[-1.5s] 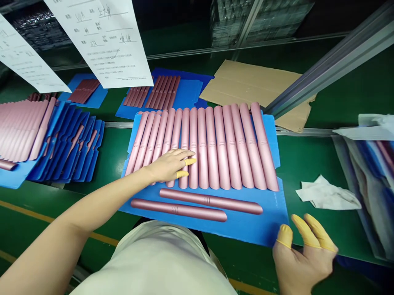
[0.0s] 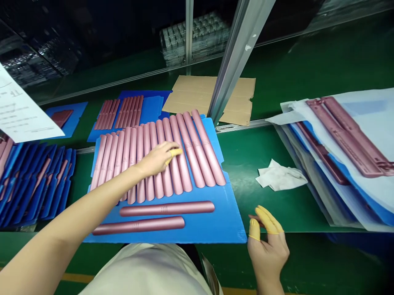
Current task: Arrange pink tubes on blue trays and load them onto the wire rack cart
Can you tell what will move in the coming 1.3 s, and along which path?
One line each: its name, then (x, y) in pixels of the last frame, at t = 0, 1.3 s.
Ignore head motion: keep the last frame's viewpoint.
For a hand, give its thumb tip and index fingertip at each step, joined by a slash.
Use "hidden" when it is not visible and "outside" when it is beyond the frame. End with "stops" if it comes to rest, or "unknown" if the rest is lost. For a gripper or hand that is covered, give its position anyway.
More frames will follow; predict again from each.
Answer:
left hand: (171, 155)/(181, 154) (194, 112)/(191, 118)
right hand: (252, 221)/(256, 210) (217, 156)/(218, 148)

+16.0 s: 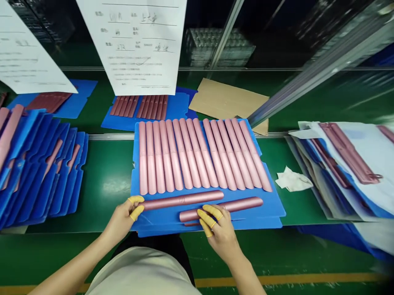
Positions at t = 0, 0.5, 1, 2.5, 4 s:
left hand: (142, 205)/(143, 200) (127, 174)/(131, 168) (151, 173)/(154, 170) (186, 193)/(191, 171) (220, 164)/(219, 161)
right hand: (205, 217)/(199, 211) (215, 217)/(219, 209) (221, 220)/(222, 210) (240, 219)/(242, 210) (283, 177)/(286, 167)

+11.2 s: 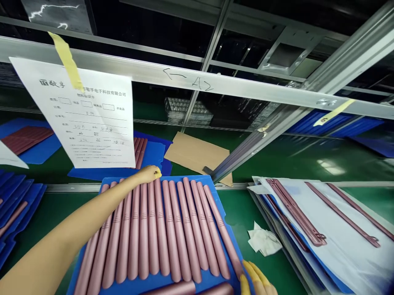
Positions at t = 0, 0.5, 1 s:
row of pink tubes: (157, 229) (162, 228) (165, 232)
left hand: (160, 176)/(161, 178) (189, 179)/(190, 181) (150, 171)/(150, 162)

